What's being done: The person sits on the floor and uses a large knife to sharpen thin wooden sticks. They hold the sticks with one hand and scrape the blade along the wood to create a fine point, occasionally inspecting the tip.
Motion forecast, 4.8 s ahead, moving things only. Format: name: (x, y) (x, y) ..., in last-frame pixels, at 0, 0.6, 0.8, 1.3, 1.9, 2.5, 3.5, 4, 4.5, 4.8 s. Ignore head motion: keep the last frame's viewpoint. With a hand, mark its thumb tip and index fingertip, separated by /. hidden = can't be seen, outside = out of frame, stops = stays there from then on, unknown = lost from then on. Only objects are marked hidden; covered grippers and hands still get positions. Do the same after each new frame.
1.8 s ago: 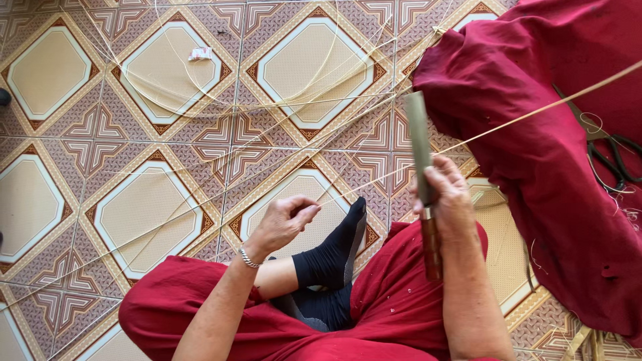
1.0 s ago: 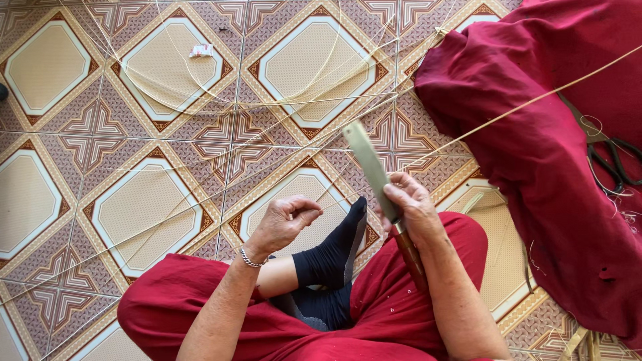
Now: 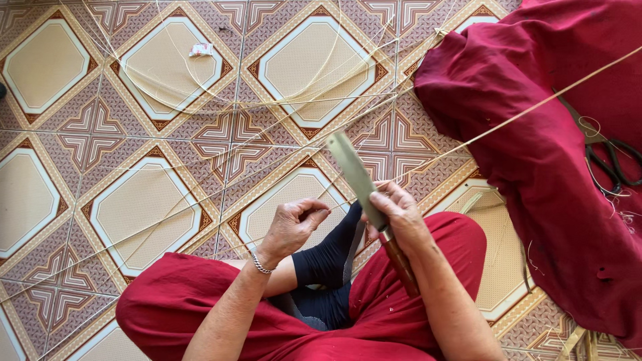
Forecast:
large knife with wooden handle: (373, 211) (375, 209) (371, 212) (403, 195) (402, 194) (397, 200) (396, 202) (388, 208) (419, 194) (444, 190)
thin bamboo strip: (396, 178) (398, 182) (395, 182) (376, 187) (371, 191) (355, 197) (343, 200) (328, 209) (306, 210) (289, 209)
left hand: (327, 214)/(330, 210) (325, 215)/(326, 211) (333, 212)/(332, 211) (304, 220)/(303, 219) (313, 223)/(315, 218) (322, 217)/(323, 216) (304, 224)/(306, 222) (298, 226)/(301, 223) (276, 226)/(280, 223) (256, 224)/(259, 220)
right hand: (375, 193)/(368, 190) (380, 190)/(372, 189) (377, 194)/(369, 193) (407, 177)/(399, 181) (407, 176)/(398, 179) (399, 180)/(391, 182) (399, 181)/(398, 176) (393, 186)/(388, 181) (424, 174)/(416, 177) (452, 170)/(439, 165)

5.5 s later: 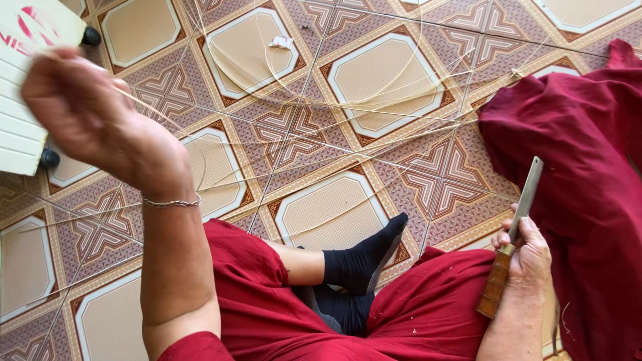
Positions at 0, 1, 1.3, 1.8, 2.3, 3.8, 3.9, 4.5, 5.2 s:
large knife with wooden handle: (512, 236) (502, 239) (505, 238) (509, 233) (506, 237) (497, 240) (493, 240) (475, 239) (468, 205)
thin bamboo strip: (140, 103) (200, 83) (258, 133) (285, 140) stops
thin bamboo strip: (226, 185) (226, 185) (226, 185) (226, 185) (272, 161) (355, 153) (358, 138) (271, 73) (324, 193)
left hand: (75, 70)/(85, 66) (166, 78)/(180, 82) (227, 129)/(232, 131) (317, 147)/(315, 146) (326, 153)/(325, 153) (384, 148)/(384, 145) (366, 140)/(369, 136) (276, 77)/(272, 69) (250, 199)/(249, 192)
right hand: (527, 218)/(514, 207) (514, 220)/(506, 213) (515, 220)/(510, 212) (518, 216)/(510, 208) (516, 218)/(511, 208) (502, 215)/(495, 200) (494, 216)/(490, 198) (489, 210)/(459, 202) (480, 184)/(453, 175)

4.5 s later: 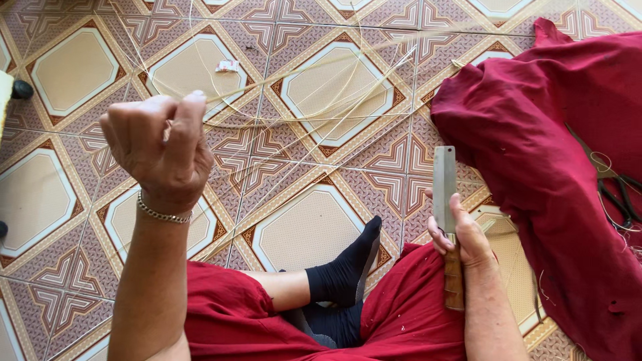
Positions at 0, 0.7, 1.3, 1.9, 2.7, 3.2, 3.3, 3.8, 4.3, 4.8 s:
large knife with wooden handle: (448, 227) (435, 196) (330, 222) (411, 245) (411, 256) (410, 258) (410, 258) (406, 259) (412, 254) (406, 255)
thin bamboo strip: (206, 105) (305, 209) (278, 256) (215, 260) (226, 253) (227, 252) (227, 251) (233, 245) (236, 245) (246, 239)
left hand: (208, 110)/(203, 102) (224, 226)/(221, 220) (430, 207)/(431, 184) (381, 225)/(382, 222) (382, 234)/(384, 229) (383, 237)/(383, 236) (383, 237)/(382, 235) (384, 241)/(384, 239) (368, 240)/(366, 241) (378, 244)/(378, 241)
right hand: (456, 197)/(427, 193) (442, 174)/(417, 169) (322, 212)/(309, 207) (427, 234)/(388, 219) (436, 254)/(392, 268) (433, 254)/(384, 242) (431, 252)/(383, 247) (429, 252)/(387, 250) (431, 248)/(382, 233) (428, 250)/(382, 241)

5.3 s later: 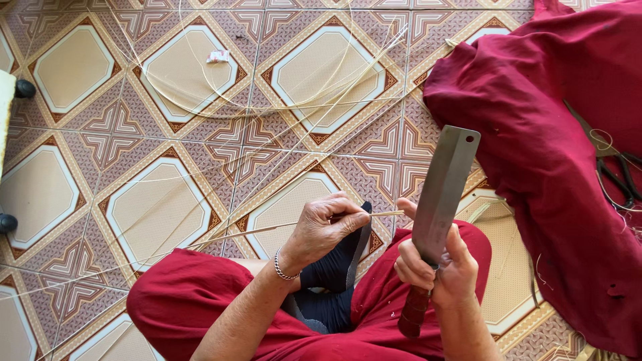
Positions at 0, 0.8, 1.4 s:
thin bamboo strip: (206, 242) (276, 207) (281, 224)
left hand: (366, 220)/(366, 218) (384, 213)/(380, 207) (405, 225)/(397, 221)
right hand: (460, 224)/(398, 204) (476, 224)/(415, 200) (451, 227)/(397, 208)

